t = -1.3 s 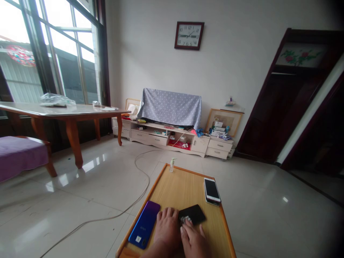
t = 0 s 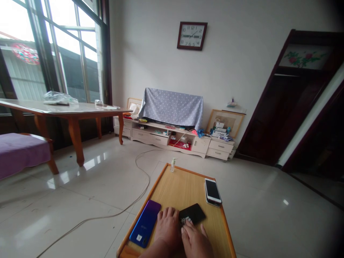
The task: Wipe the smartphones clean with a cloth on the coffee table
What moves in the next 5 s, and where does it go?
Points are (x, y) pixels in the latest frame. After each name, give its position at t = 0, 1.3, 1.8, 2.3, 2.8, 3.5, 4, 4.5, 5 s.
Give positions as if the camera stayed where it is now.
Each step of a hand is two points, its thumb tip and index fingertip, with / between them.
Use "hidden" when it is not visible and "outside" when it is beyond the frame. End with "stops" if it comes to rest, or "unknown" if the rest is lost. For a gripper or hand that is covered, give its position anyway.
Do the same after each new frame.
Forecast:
small white wiping cloth: (186, 221) (188, 217) (186, 217) (185, 215) (186, 212) (189, 210) (191, 211) (188, 210) (186, 209)
left hand: (180, 224)/(180, 216) (184, 227)/(181, 216) (183, 224)/(181, 216) (183, 223)/(182, 217) (184, 224)/(182, 216) (187, 226)/(182, 216) stops
right hand: (184, 230)/(180, 226) (187, 225)/(184, 220) (185, 225)/(181, 220) (184, 224)/(180, 218) (184, 221)/(181, 215) (188, 219)/(184, 213) (190, 220)/(187, 212) (188, 218)/(184, 212) (186, 216)/(181, 211)

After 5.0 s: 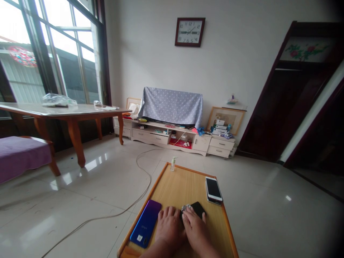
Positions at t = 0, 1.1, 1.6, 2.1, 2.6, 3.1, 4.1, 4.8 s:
small white wiping cloth: (187, 209) (185, 209) (193, 207) (191, 210) stops
right hand: (186, 215)/(182, 211) (184, 217)/(181, 211) (191, 215)/(189, 209) (189, 220)/(186, 212) (188, 221)/(186, 214) (187, 222)/(184, 215) (187, 222)/(184, 216) (188, 222)/(186, 214)

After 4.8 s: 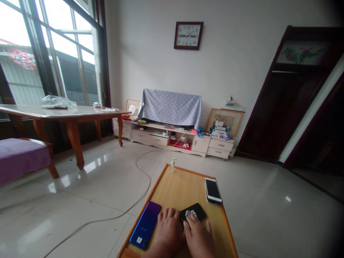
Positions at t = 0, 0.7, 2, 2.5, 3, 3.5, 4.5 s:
small white wiping cloth: (190, 214) (192, 217) (196, 217) (196, 217) (197, 216) (198, 214) (200, 213)
right hand: (188, 224)/(185, 216) (189, 227)/(186, 219) (194, 225)/(190, 218) (194, 226)/(191, 219) (195, 226)/(192, 218) (196, 224)/(193, 216) (197, 220)/(194, 214)

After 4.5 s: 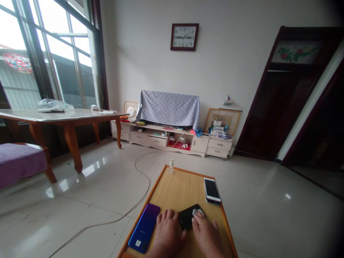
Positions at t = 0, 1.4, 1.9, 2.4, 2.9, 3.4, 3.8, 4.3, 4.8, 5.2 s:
black smartphone: (191, 216) (190, 216) (190, 215) (191, 214) (191, 214) (192, 214) (192, 214) (195, 214) (201, 215) (204, 214)
small white wiping cloth: (198, 214) (196, 216) (196, 215) (193, 215) (193, 214) (192, 213) (196, 206) (200, 213) (217, 218) (224, 220)
left hand: (186, 232)/(181, 215) (185, 231)/(181, 215) (185, 231)/(181, 215) (186, 229)/(181, 215) (186, 228)/(181, 214) (186, 227)/(182, 214) (187, 229)/(182, 213) (189, 228)/(183, 212) (196, 230)/(188, 214) (202, 228)/(192, 215)
right hand: (195, 221)/(192, 215) (194, 226)/(191, 217) (194, 224)/(190, 215) (191, 225)/(189, 217) (191, 222)/(187, 217) (190, 219)/(186, 215) (193, 210)/(190, 207) (199, 223)/(194, 215) (220, 219)/(217, 218) (227, 216)/(222, 216)

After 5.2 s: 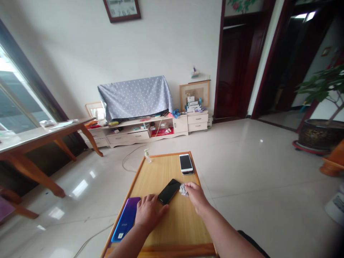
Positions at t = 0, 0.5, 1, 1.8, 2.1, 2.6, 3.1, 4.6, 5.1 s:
black smartphone: (169, 191) (168, 191) (170, 181) (185, 166) stops
small white wiping cloth: (183, 189) (178, 206) (179, 204) (191, 177) (190, 176) (189, 176) (190, 175) (187, 178) (173, 202)
left hand: (165, 204)/(159, 197) (167, 199)/(161, 198) (168, 189)/(166, 191) (183, 171)/(182, 173) (186, 168)/(183, 170) unknown
right hand: (184, 186)/(183, 186) (174, 198)/(176, 200) (175, 193)/(177, 197) (190, 169)/(190, 173) (190, 168)/(188, 171) (189, 168)/(188, 170) (191, 167)/(190, 170) (187, 169)/(186, 172) (172, 195)/(173, 195)

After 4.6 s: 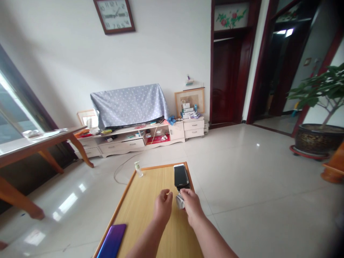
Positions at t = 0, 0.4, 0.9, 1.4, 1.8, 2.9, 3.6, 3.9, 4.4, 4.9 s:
blue-purple smartphone: (111, 243) outside outside outside outside outside (121, 257) (122, 253) stops
small white wiping cloth: (180, 201) (162, 237) (155, 252) outside outside (142, 252) (139, 237) (127, 246) (125, 246) (121, 251)
left hand: (173, 192)/(170, 192) (116, 250)/(107, 239) outside outside/(141, 253) outside outside/(113, 255) outside/(116, 254) outside/(118, 253) outside/(117, 253) outside/(117, 253)
right hand: (180, 190)/(180, 192) (161, 227)/(162, 227) (158, 255)/(152, 254) outside outside (142, 254)/(150, 234) outside/(132, 239) outside/(120, 251) outside/(122, 247) outside/(117, 253)

